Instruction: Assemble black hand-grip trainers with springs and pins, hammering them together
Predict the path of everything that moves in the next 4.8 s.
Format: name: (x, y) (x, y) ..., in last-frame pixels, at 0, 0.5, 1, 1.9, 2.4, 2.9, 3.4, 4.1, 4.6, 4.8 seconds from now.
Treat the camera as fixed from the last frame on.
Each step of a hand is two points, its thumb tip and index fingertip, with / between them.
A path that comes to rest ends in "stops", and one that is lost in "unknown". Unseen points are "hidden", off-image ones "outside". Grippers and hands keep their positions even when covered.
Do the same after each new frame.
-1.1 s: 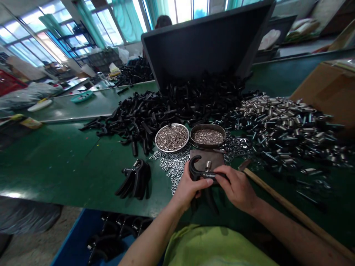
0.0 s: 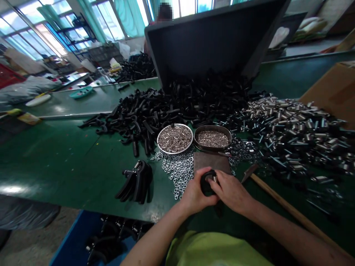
wooden-handled hammer: (286, 206) (286, 206) hidden hidden (265, 187) (241, 178) (250, 198) (280, 206) (262, 184) (262, 184)
black hand-grip trainer with spring: (216, 192) (211, 183) (211, 183) (212, 184) (211, 186) (211, 186) (209, 185) (208, 178) stops
black hooked grip handle: (204, 186) (197, 183) (197, 183) (197, 183) (200, 182) (201, 175) (198, 177) (201, 171) (216, 184) (215, 187)
left hand: (218, 198)/(209, 169) (176, 148)/(175, 144) (177, 144)/(175, 143) (189, 155)/(189, 153) (203, 172)/(205, 171) (208, 176)/(208, 177) (199, 183)/(198, 182) (203, 181)/(205, 171) (219, 194)/(216, 181) (209, 175)/(210, 167)
right hand: (211, 177)/(210, 179) (190, 144)/(188, 146) (180, 140)/(181, 140) (206, 161)/(202, 162) (254, 184)/(255, 177) (234, 171)/(225, 162) (249, 190)/(240, 182) (255, 190)/(251, 179) (217, 139)/(218, 137) (217, 140)/(217, 138)

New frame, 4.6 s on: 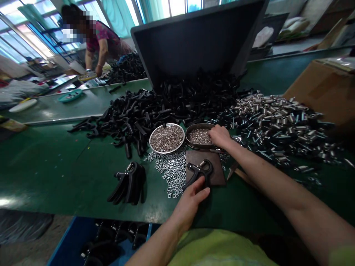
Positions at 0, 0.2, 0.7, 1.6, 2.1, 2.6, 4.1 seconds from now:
wooden-handled hammer: (244, 177) (244, 177) (244, 177) hidden hidden hidden (232, 169)
left hand: (208, 188)/(206, 177) (198, 171)/(199, 163) (203, 140)/(204, 139) (193, 169)/(190, 169) (196, 173)/(194, 173) (203, 172)/(202, 171) (204, 170)/(202, 170)
right hand: (207, 137)/(208, 134) (207, 137)/(208, 136) (208, 133)/(208, 134) (205, 159)/(205, 161) (205, 160)/(205, 161) (217, 164)/(214, 160) (234, 170)/(225, 162)

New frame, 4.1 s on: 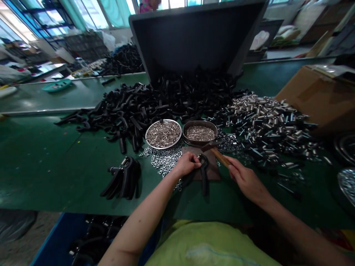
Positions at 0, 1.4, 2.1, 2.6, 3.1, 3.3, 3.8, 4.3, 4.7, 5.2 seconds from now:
wooden-handled hammer: (227, 164) (228, 172) (223, 176) (231, 166) (244, 172) (249, 174) (266, 185) stops
black hand-grip trainer with spring: (200, 170) (199, 171) (199, 174) (196, 171) (125, 175) (121, 174) stops
black hooked grip handle: (205, 176) (205, 178) (204, 180) (200, 176) (130, 178) (126, 177) stops
black straight grip handle: hidden hidden hidden hidden hidden hidden hidden (171, 139) (160, 163) (168, 160)
left hand: (200, 165)/(198, 165) (200, 169)/(197, 164) (193, 174)/(192, 172) (188, 171)/(186, 170) (118, 166)/(116, 166) (162, 138)/(163, 136) (200, 115)/(199, 113) (170, 133)/(173, 132) (165, 162)/(166, 159) (163, 163)/(169, 157)
right hand: (229, 165)/(221, 157) (232, 174)/(224, 166) (228, 179)/(216, 166) (230, 171)/(224, 158) unknown

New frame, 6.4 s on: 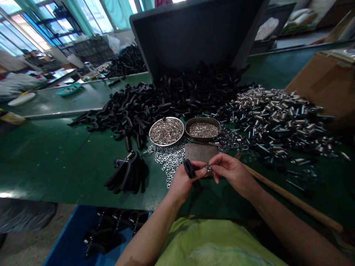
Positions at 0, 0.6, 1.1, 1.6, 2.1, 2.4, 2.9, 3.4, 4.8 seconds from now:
black straight grip handle: (191, 172) (205, 180) (205, 184) (198, 175) (204, 171) (203, 173) (191, 172) (197, 174) (192, 169)
silver coil spring: (208, 169) (213, 162) (216, 168) (204, 156) (209, 158) (211, 160) (193, 160) (192, 154) (187, 150)
left hand: (207, 170)/(206, 165) (219, 172)/(212, 172) (222, 184)/(214, 180) (204, 159)/(207, 167) (210, 161)/(210, 171) (209, 164)/(210, 173) (189, 155)/(192, 162) (195, 156)/(198, 161) (194, 155)/(194, 156)
right hand: (210, 166)/(210, 165) (213, 164)/(210, 160) (221, 149)/(219, 151) (226, 141)/(225, 144) (209, 161)/(207, 162) (229, 137)/(224, 138) (244, 130)/(240, 128) (212, 161)/(207, 159) (203, 160)/(200, 154)

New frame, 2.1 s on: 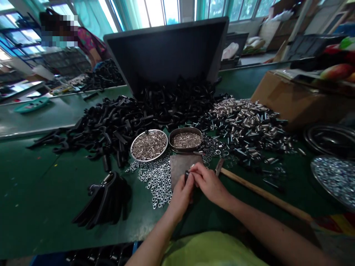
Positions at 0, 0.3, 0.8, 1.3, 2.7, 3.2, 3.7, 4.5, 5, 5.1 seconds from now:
black straight grip handle: (188, 185) (187, 188) (176, 188) (182, 189) (176, 185) (177, 186) (176, 177) (183, 176) stops
silver coil spring: (191, 170) (194, 172) (177, 174) (175, 168) (169, 165) (172, 166) (177, 164) hidden hidden hidden
adjusting screw with black knob: hidden hidden hidden (189, 174) (183, 174) (185, 174) (180, 175) (186, 177) stops
left hand: (193, 174)/(194, 183) (192, 177)/(194, 186) (173, 169)/(176, 176) (178, 169)/(182, 175) (176, 170)/(177, 170) (167, 166)/(181, 169) (187, 181)/(172, 168) (190, 184)/(181, 171) stops
right hand: (192, 174)/(190, 175) (209, 146)/(206, 147) (222, 138)/(218, 136) (193, 175)/(189, 173) (185, 174)/(182, 168) (184, 175)/(183, 169) (179, 167)/(181, 175) (157, 142)/(154, 143) (182, 164)/(185, 168) (181, 164)/(183, 168)

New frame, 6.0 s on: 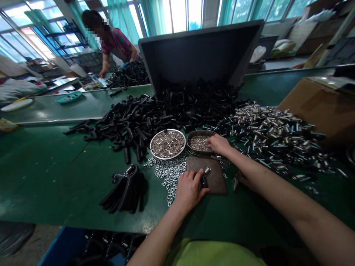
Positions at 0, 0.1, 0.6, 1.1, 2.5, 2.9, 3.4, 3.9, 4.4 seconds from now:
wooden-handled hammer: (241, 181) (241, 181) (241, 181) (241, 181) (246, 175) (261, 197) (262, 206) stops
black straight grip handle: (202, 183) (202, 183) (196, 184) (198, 184) (202, 181) (200, 179) (215, 193) (216, 194) (208, 201)
black hooked grip handle: hidden hidden hidden hidden hidden hidden hidden (123, 154) (184, 190)
silver coil spring: (207, 171) (207, 171) (203, 163) (203, 163) (210, 172) (208, 173) (215, 170) (213, 172) (202, 172)
adjusting screw with black knob: (199, 175) (198, 174) (196, 171) (203, 174) (205, 181) (203, 179) (210, 179) (217, 180) (203, 183)
left hand: (207, 190)/(203, 171) (206, 191)/(204, 170) (191, 168)/(196, 170) (200, 175)/(201, 168) (209, 192)/(201, 176) (208, 187)/(198, 174) (186, 178)/(187, 172) (127, 151)/(123, 145) (202, 194)/(193, 177)
right hand: (209, 146)/(209, 147) (208, 143)/(207, 145) (208, 174)/(210, 173) (207, 172)/(207, 170) (241, 181)/(231, 167) (252, 192)/(247, 179) (210, 177)/(207, 176) (209, 180)/(209, 179) (206, 178)/(202, 181)

